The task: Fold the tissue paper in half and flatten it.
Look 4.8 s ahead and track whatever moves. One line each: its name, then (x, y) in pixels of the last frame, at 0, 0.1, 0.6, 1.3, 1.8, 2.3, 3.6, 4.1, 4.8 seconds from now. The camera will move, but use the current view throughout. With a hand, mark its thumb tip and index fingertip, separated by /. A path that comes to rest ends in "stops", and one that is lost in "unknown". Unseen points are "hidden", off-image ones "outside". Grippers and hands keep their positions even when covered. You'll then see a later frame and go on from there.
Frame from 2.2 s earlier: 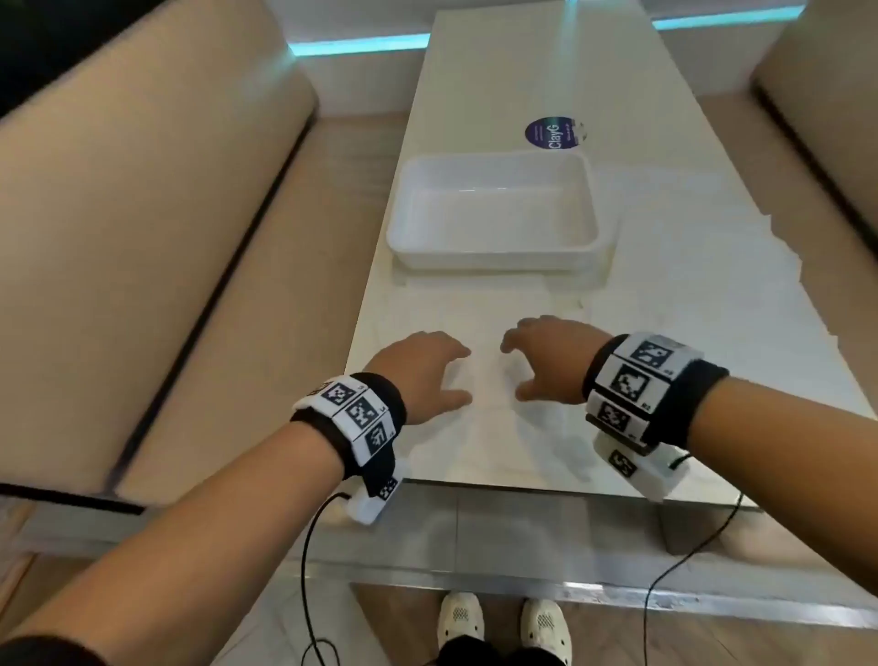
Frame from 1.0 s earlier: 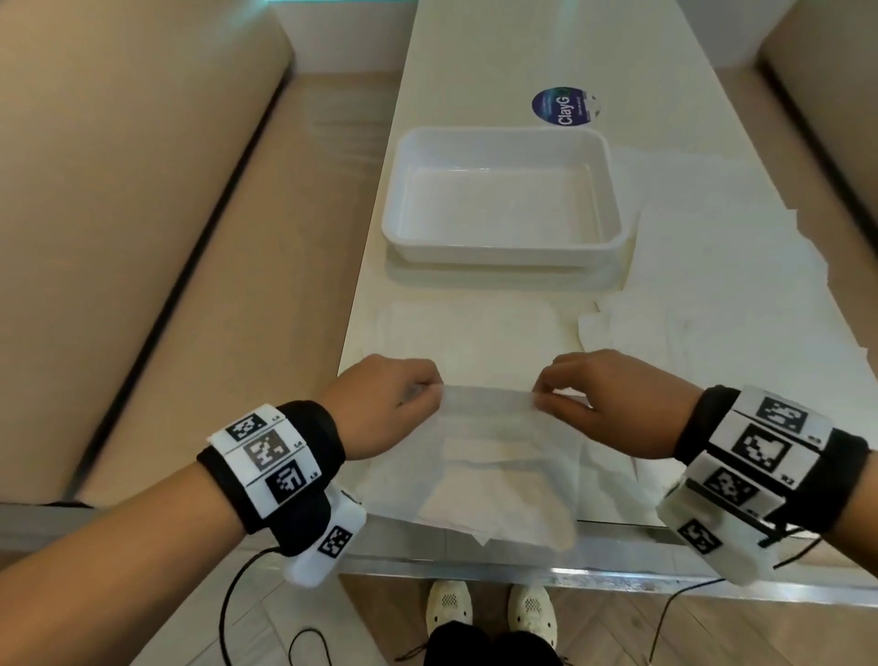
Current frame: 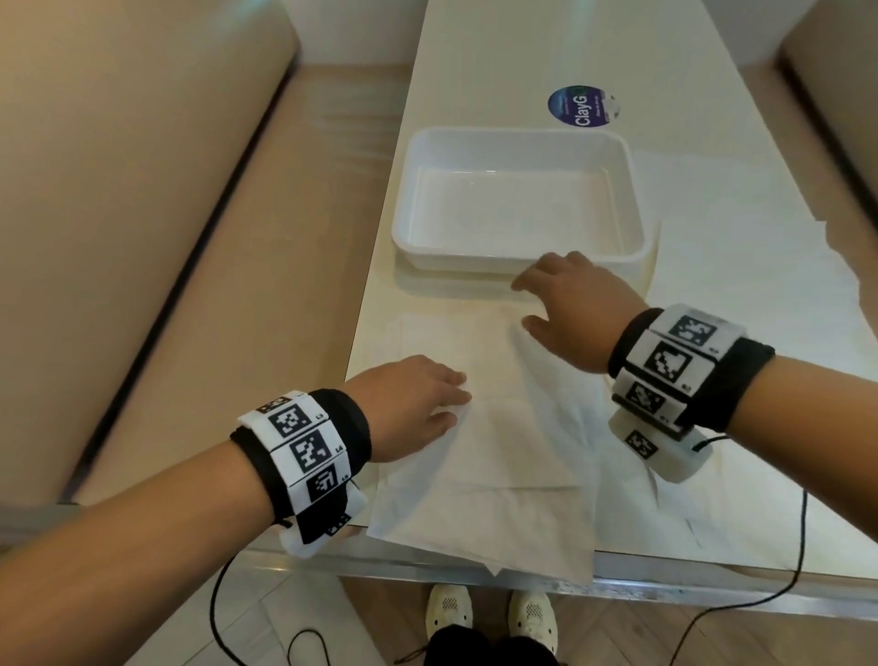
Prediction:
white tissue sheet: (494, 361) (494, 361) (494, 361) (494, 361) (494, 361) (462, 360) (473, 337) (473, 337) (460, 325)
left hand: (458, 410)/(477, 386) (458, 410)/(477, 384) (463, 385)/(464, 336) (478, 367)/(471, 312) (455, 390)/(452, 332) (455, 465)/(471, 427) (472, 472)/(471, 455) (445, 368)/(455, 340) (428, 363)/(436, 329)
right hand: (521, 312)/(508, 281) (495, 343)/(465, 314) (485, 388)/(480, 332) (485, 375)/(479, 321) (522, 386)/(515, 325) (524, 383)/(489, 343) (521, 363)/(486, 327) (531, 549)/(486, 430) (574, 537)/(537, 458)

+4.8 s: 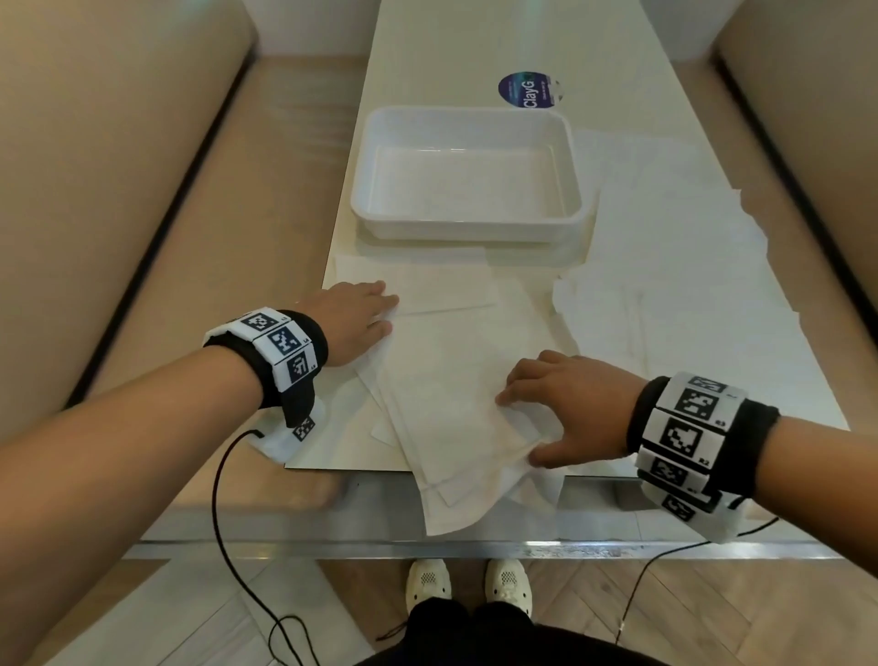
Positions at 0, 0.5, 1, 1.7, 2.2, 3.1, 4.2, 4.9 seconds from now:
white tissue sheet: (456, 387) (469, 396) (468, 391) (454, 361) (461, 367) stops
left hand: (389, 321)/(396, 292) (449, 452)/(459, 395) (456, 465)/(455, 417) (397, 353)/(401, 344) (402, 378)/(398, 306) (455, 390)/(448, 329) (438, 416)/(428, 345) (437, 426)/(434, 344)
right hand: (521, 459)/(490, 399) (514, 445)/(490, 401) (510, 416)/(510, 421) (510, 369)/(505, 346) (492, 352)/(478, 294) (454, 392)/(445, 338) (503, 404)/(498, 336) (520, 389)/(513, 388)

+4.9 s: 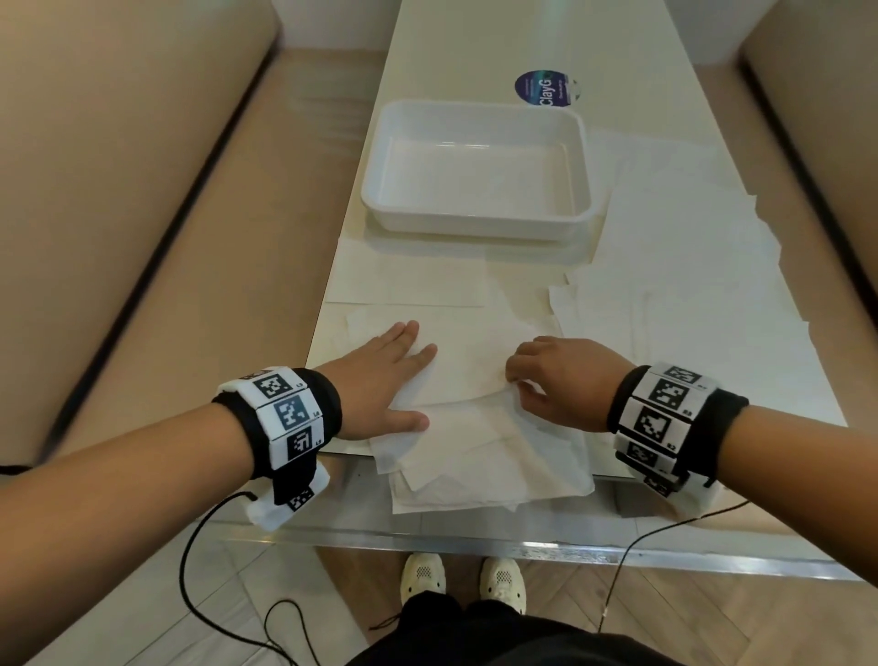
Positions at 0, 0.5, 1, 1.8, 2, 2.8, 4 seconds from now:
white tissue sheet: (460, 357) (477, 332) (457, 250) (413, 275) stops
white tissue sheet: (453, 433) (453, 433) (453, 433) (459, 389) (463, 396) (468, 361) (468, 361)
left hand: (433, 414)/(436, 335) (421, 322)/(444, 313) (409, 229)/(436, 215) (413, 308)/(418, 268) (431, 304)/(426, 294) (447, 356)/(446, 289) (467, 390)/(462, 328)
right hand: (518, 382)/(511, 382) (518, 361)/(534, 335) (505, 432)/(487, 398) (517, 404)/(520, 402) (518, 386)/(526, 391) (498, 362)/(476, 332) (485, 387)/(481, 329)

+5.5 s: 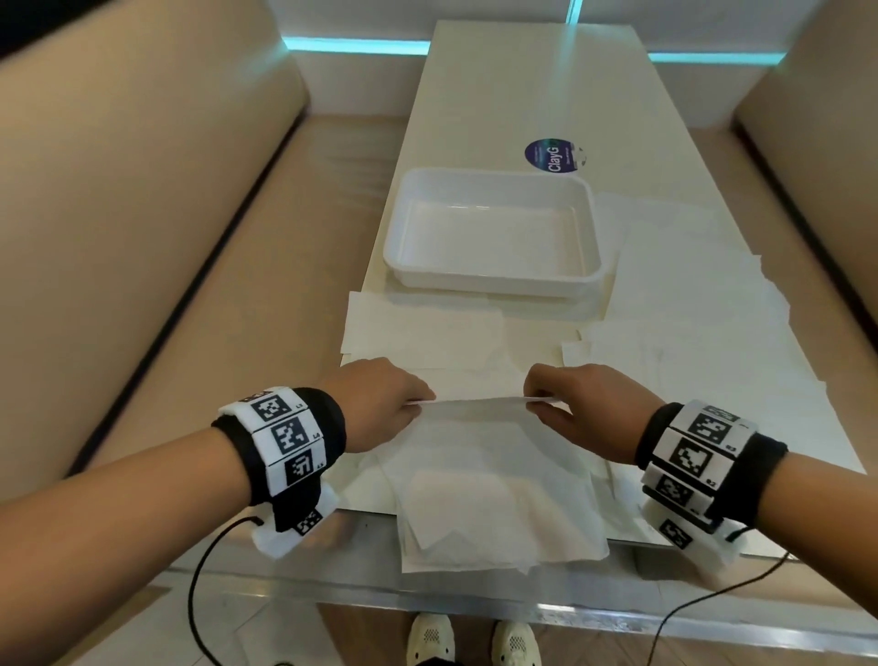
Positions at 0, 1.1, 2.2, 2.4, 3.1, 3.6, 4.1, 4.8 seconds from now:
white tissue sheet: (473, 402) (431, 325) stops
white tissue sheet: (466, 474) (466, 474) (447, 443) (445, 444) (483, 435) (481, 406) (479, 422) (479, 422)
left hand: (420, 399)/(433, 396) (384, 309)/(356, 290) (383, 333)/(376, 302) (405, 350)/(396, 331) (428, 435)/(423, 444) (411, 435)/(402, 392) (440, 424)/(411, 357) (427, 454)/(418, 388)
right hand: (530, 400)/(532, 399) (488, 328)/(512, 307) (534, 463)/(525, 462) (519, 428)/(515, 430) (528, 450)/(529, 422) (526, 415)/(527, 347) (472, 427)/(457, 378) (533, 444)/(525, 387)

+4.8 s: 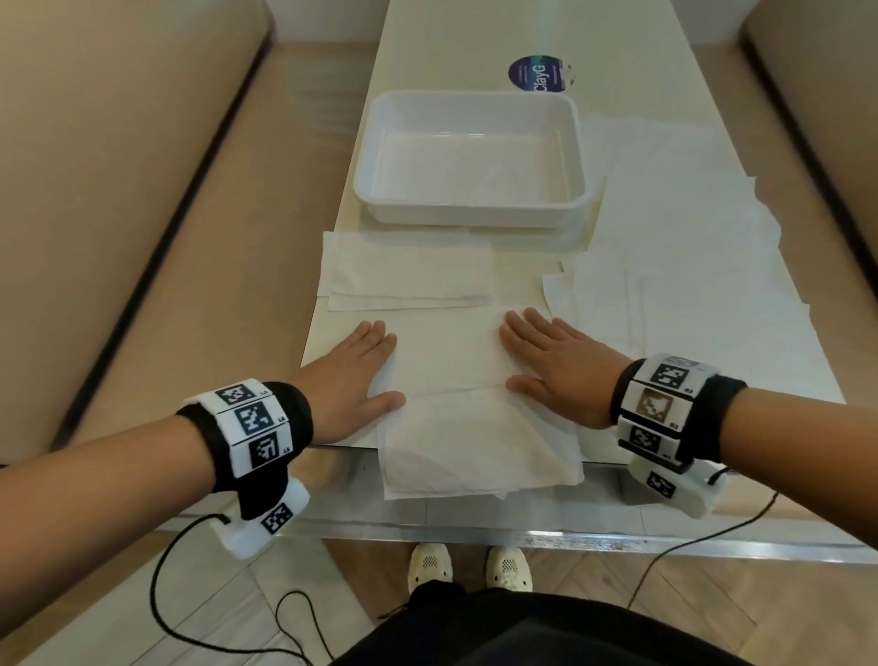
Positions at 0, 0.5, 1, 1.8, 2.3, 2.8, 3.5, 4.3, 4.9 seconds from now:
white tissue sheet: (450, 352) (450, 352) (471, 350) (467, 326) (438, 271) (418, 262) (394, 275) stops
white tissue sheet: (476, 439) (476, 439) (476, 439) (458, 434) (468, 409) (458, 373) (472, 346) (448, 366) (448, 366)
left hand: (404, 390)/(394, 326) (421, 397)/(424, 335) (440, 385)/(431, 382) (426, 332)/(417, 331) (402, 245)/(398, 247) (397, 243)/(390, 218) (392, 374)/(375, 370) (406, 379)/(390, 349) (432, 388)/(422, 327)
right hand: (509, 374)/(504, 321) (520, 378)/(504, 324) (526, 459)/(506, 415) (547, 443)/(542, 445) (535, 393)/(539, 386) (529, 363)/(530, 357) (528, 319)/(539, 289) (449, 374)/(440, 321) (477, 385)/(483, 321)

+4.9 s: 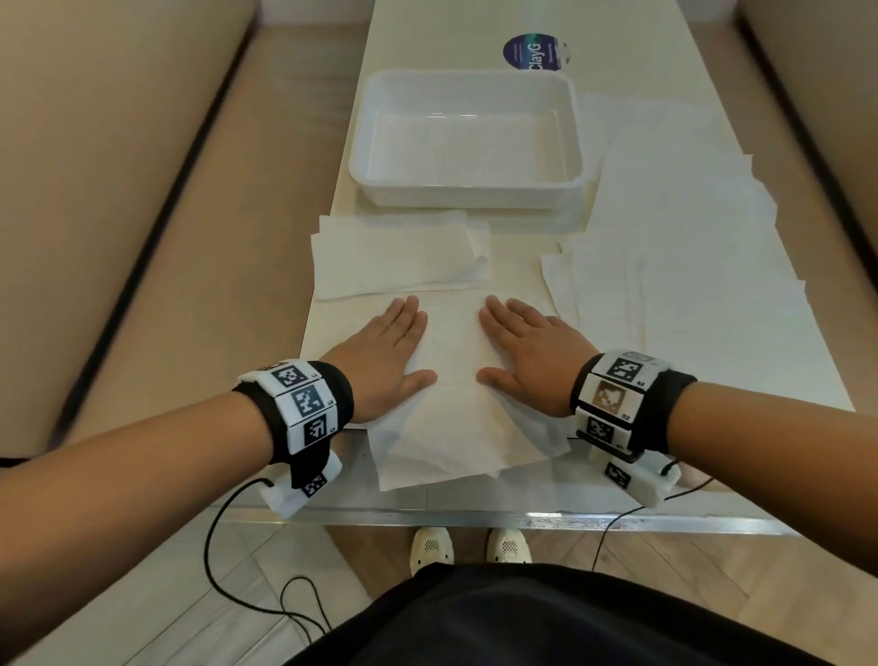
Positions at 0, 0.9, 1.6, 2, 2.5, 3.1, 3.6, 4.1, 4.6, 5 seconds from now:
white tissue sheet: (453, 343) (453, 343) (472, 342) (482, 339) (425, 239) (413, 248) (409, 248) (401, 255) stops
white tissue sheet: (460, 433) (460, 433) (460, 433) (460, 433) (456, 394) (453, 370) (462, 344) (453, 353) stops
left hand: (433, 370)/(421, 309) (428, 381)/(420, 317) (435, 390)/(436, 330) (446, 321)/(448, 327) (399, 199)/(395, 212) (387, 204)/(386, 211) (379, 192)/(372, 202) (438, 375)/(451, 323) (447, 376)/(441, 324) (430, 383)/(416, 324)
right hand: (477, 366)/(482, 302) (511, 378)/(505, 319) (533, 362)/(533, 361) (523, 375)/(527, 343) (553, 457)/(534, 435) (533, 358)/(536, 358) (525, 317)/(531, 313) (504, 322)/(503, 289) (460, 373)/(452, 318) (474, 378)/(475, 310)

